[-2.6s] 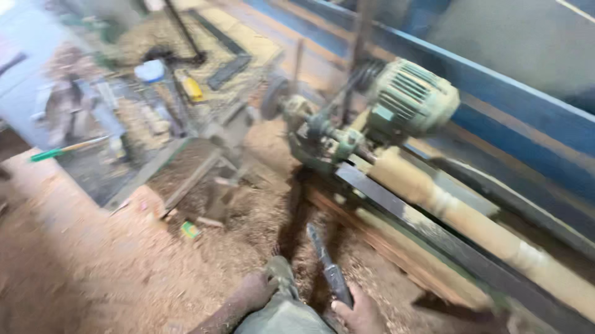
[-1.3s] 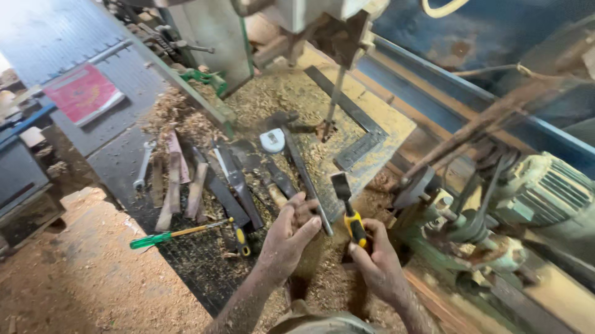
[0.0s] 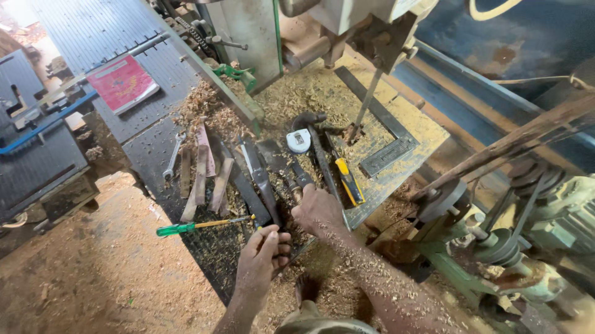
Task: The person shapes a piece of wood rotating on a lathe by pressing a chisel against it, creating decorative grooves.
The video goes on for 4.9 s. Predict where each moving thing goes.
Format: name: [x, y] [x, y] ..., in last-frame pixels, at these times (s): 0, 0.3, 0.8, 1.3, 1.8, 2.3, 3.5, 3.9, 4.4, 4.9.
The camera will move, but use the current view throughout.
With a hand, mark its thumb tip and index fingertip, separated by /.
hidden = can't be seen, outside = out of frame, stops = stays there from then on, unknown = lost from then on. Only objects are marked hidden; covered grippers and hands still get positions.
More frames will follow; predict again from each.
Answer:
long black flat turning chisel: [263, 184] [263, 184] [261, 181] [332, 246] outside outside outside outside outside outside
left hand: [272, 235]/[279, 229] [261, 202]/[261, 192] [253, 204]/[251, 195] [313, 225]/[325, 215] outside outside outside outside outside outside
right hand: [295, 208]/[311, 200] [282, 211]/[292, 219] [272, 225]/[280, 213] [362, 308]/[358, 288] outside outside outside outside outside outside

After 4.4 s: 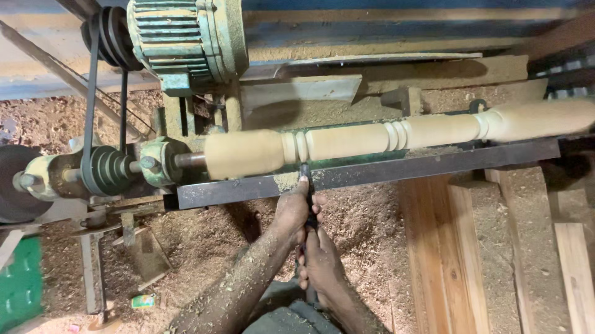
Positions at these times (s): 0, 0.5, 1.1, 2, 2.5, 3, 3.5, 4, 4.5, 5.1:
long black flat turning chisel: [310, 223] [323, 221] [326, 221] [307, 234] [302, 230] [304, 223] [304, 222] [318, 222] [299, 224] [311, 225]
left hand: [301, 181]/[315, 194] [304, 180]/[320, 190] [303, 177]/[320, 190] [301, 201]/[312, 206] [293, 189]/[308, 198] [297, 186]/[312, 194] [295, 184]/[312, 193] [295, 188]/[310, 196] [292, 187]/[307, 201] [292, 188]/[308, 196]
right hand: [311, 231]/[302, 241] [328, 227]/[320, 239] [332, 221]/[325, 238] [303, 250]/[315, 232] [291, 247]/[294, 248] [294, 239]/[299, 243] [298, 239]/[304, 239] [321, 233]/[316, 243] [294, 238]/[290, 244] [308, 234]/[301, 249]

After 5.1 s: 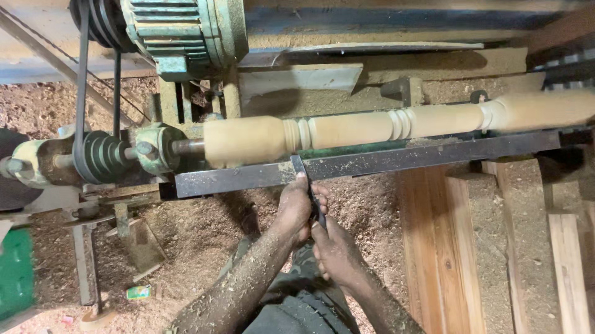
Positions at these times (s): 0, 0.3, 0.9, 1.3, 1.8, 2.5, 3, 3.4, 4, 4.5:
long black flat turning chisel: [318, 213] [298, 214] [306, 213] [307, 213] [301, 214] [304, 215] [310, 210] [313, 213] [330, 207] [302, 209]
left hand: [298, 176]/[314, 184] [295, 177]/[311, 191] [299, 177]/[314, 190] [296, 177]/[312, 188] [297, 174]/[313, 190] [300, 178]/[313, 190] [304, 175]/[318, 188] [303, 174]/[317, 186] [310, 170]/[329, 183] [298, 178]/[314, 188]
right hand: [316, 222]/[308, 238] [292, 228]/[295, 219] [300, 228]/[296, 228] [302, 227]/[297, 233] [295, 227]/[291, 230] [298, 233]/[304, 230] [302, 227]/[297, 234] [310, 229]/[303, 237] [330, 217]/[326, 231] [293, 223]/[289, 230]

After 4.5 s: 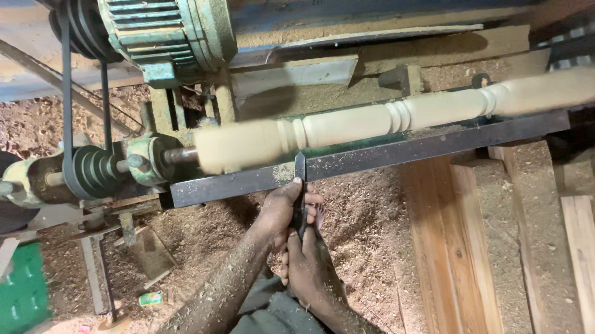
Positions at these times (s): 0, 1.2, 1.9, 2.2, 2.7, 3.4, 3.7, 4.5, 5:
long black flat turning chisel: [299, 213] [303, 205] [311, 213] [319, 211] [314, 208] [341, 207] [319, 208] [332, 204] [329, 207]
left hand: [294, 181]/[311, 191] [294, 174]/[312, 185] [307, 179]/[320, 189] [311, 177]/[327, 193] [312, 176]/[325, 188] [322, 173]/[340, 187] [312, 176]/[328, 192] [316, 173]/[333, 188] [312, 172]/[331, 186]
right hand: [290, 229]/[287, 236] [299, 227]/[299, 224] [303, 229]/[300, 226] [317, 232]/[311, 237] [305, 229]/[301, 231] [343, 217]/[336, 223] [313, 229]/[309, 235] [332, 221]/[327, 227] [328, 220]/[323, 229]

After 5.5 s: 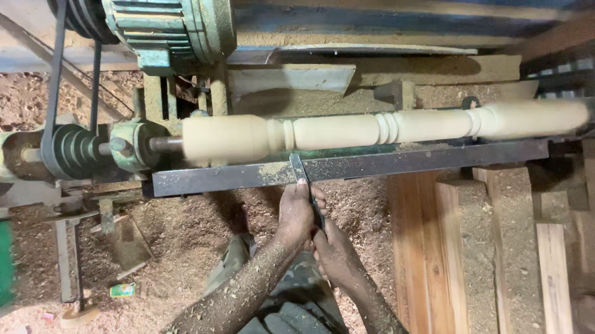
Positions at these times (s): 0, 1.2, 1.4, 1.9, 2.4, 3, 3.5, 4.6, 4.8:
long black flat turning chisel: [316, 213] [290, 216] [293, 217] [305, 221] [378, 207] [387, 195] [404, 196] [384, 193] [382, 197]
left hand: [299, 179]/[316, 191] [285, 181]/[297, 195] [287, 181]/[299, 196] [292, 191]/[306, 196] [370, 180]/[382, 186] [377, 162]/[396, 179] [381, 163]/[402, 173] [378, 159]/[396, 177] [376, 159]/[395, 176]
right hand: [315, 225]/[312, 237] [286, 235]/[282, 241] [288, 234]/[282, 241] [303, 242]/[297, 247] [381, 223]/[373, 228] [385, 215]/[375, 221] [412, 205]/[403, 219] [381, 207]/[371, 218] [382, 209]/[373, 218]

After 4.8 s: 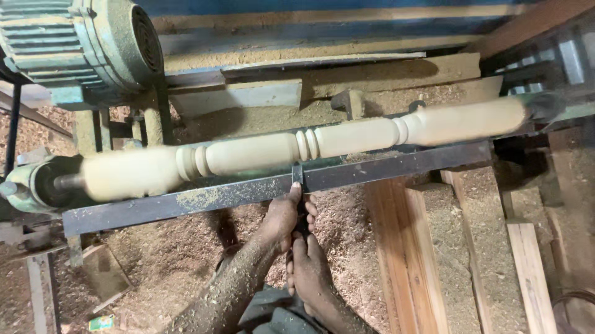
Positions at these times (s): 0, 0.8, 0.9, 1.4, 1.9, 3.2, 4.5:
long black flat turning chisel: [300, 223] [302, 219] [304, 219] [322, 219] [307, 222] [340, 217] [332, 221]
left hand: [294, 184]/[312, 200] [296, 182]/[314, 198] [299, 185]/[315, 200] [308, 186]/[323, 200] [303, 188]/[319, 204] [319, 178]/[339, 196] [324, 185]/[335, 198]
right hand: [299, 235]/[292, 245] [299, 234]/[292, 244] [300, 236]/[292, 246] [324, 239]/[318, 244] [300, 238]/[295, 245] [343, 227]/[336, 242] [331, 235]/[322, 246]

